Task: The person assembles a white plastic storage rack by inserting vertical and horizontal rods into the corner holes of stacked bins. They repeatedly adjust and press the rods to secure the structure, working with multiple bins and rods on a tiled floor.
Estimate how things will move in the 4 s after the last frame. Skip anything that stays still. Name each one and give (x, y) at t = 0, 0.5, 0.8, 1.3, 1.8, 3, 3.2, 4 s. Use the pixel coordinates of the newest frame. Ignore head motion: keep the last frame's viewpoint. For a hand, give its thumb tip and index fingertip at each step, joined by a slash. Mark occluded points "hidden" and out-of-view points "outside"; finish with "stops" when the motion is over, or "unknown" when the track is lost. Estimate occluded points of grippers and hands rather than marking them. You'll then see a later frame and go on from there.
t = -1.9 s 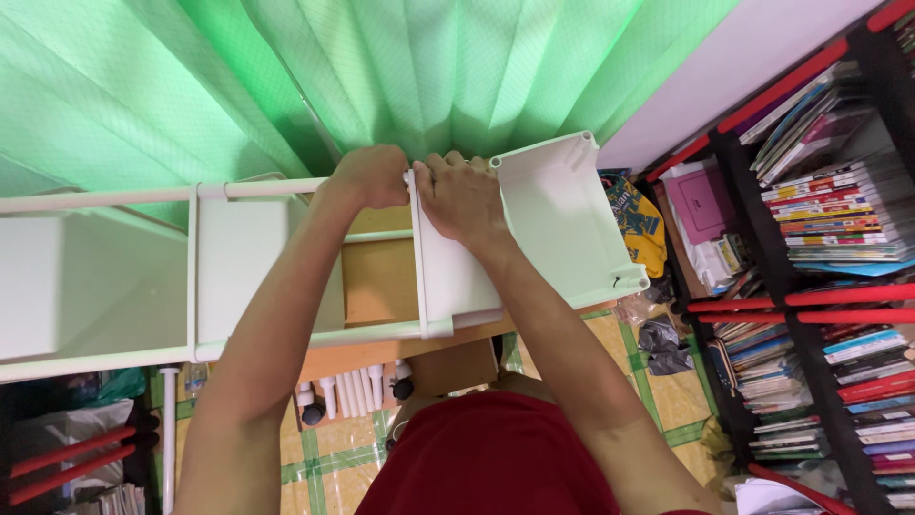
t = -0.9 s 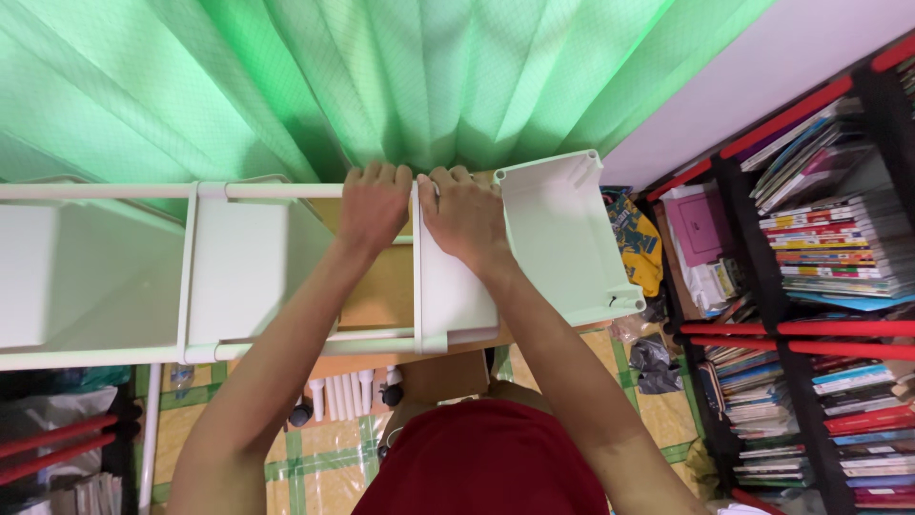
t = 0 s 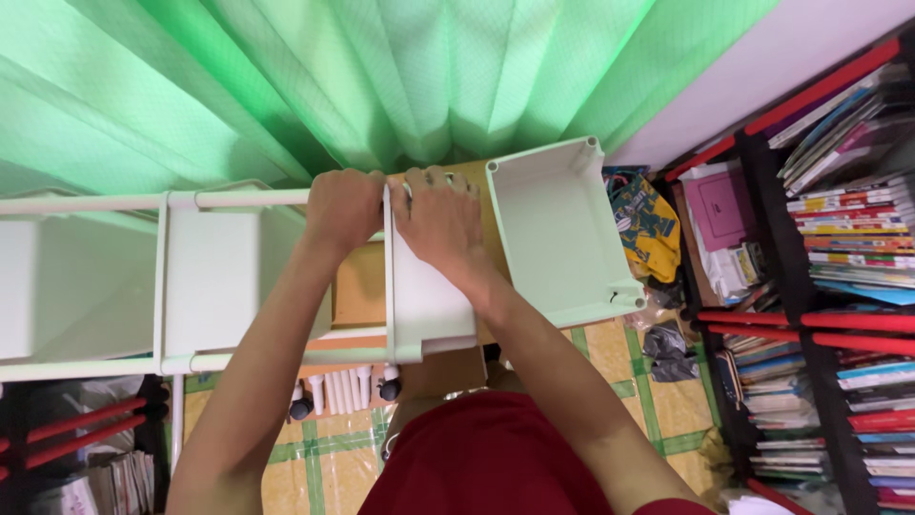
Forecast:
white plastic storage rack with bins and rods: (217, 283) (224, 285) (219, 284) (211, 290) (191, 302) (226, 316) (224, 319) (225, 310)
left hand: (375, 198)/(367, 200) (387, 217)/(381, 190) (374, 185)/(376, 189) (364, 170)/(353, 197) (289, 211)/(269, 207) (301, 221)/(270, 206) (300, 221)/(269, 205) (285, 215)/(263, 204)
right hand: (392, 184)/(410, 183) (391, 185)/(410, 184) (389, 185)/(410, 184) (390, 189)/(409, 183) (349, 220)/(361, 210) (349, 215)/(360, 205) (341, 228)/(359, 209) (338, 197)/(345, 189)

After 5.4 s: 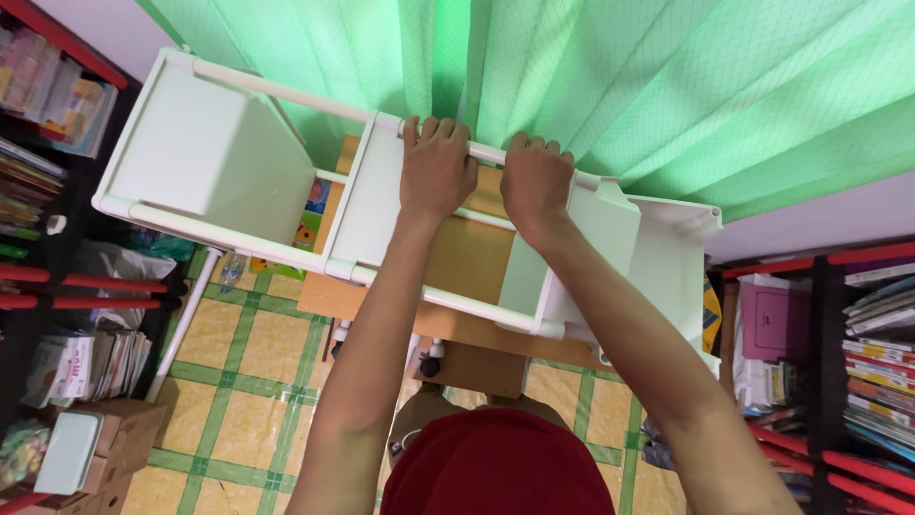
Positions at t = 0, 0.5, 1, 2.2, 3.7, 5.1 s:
white plastic storage rack with bins and rods: (369, 207) (369, 209) (365, 205) (396, 195) (409, 200) (415, 201)
left hand: (465, 157)/(462, 148) (471, 160)/(463, 145) (470, 158)/(463, 144) (546, 171)/(550, 167) (545, 174)/(542, 168) (539, 192)/(551, 176)
right hand: (518, 175)/(524, 160) (518, 177)/(524, 174) (521, 181)/(526, 180) (550, 222)/(587, 183) (552, 227)/(590, 186) (554, 226)/(594, 185)

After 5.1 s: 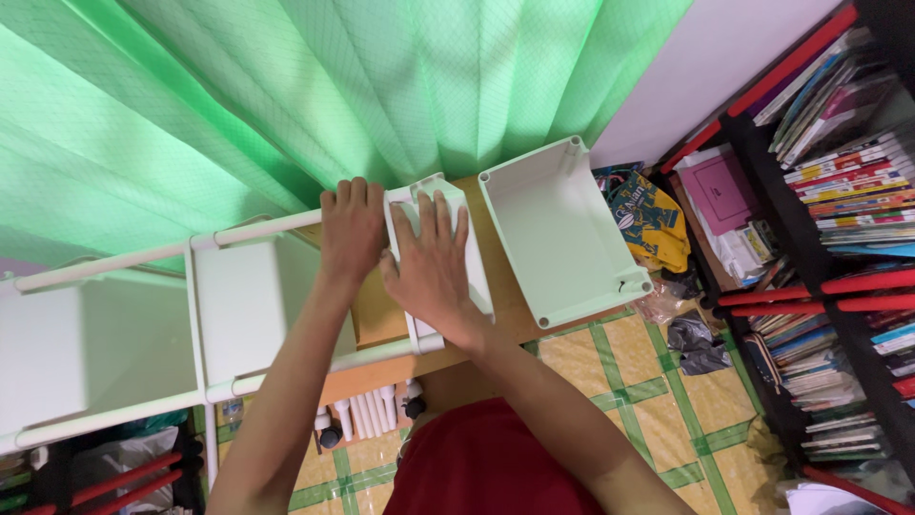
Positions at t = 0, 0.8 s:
left hand: (377, 225)/(374, 206) (383, 202)/(375, 200)

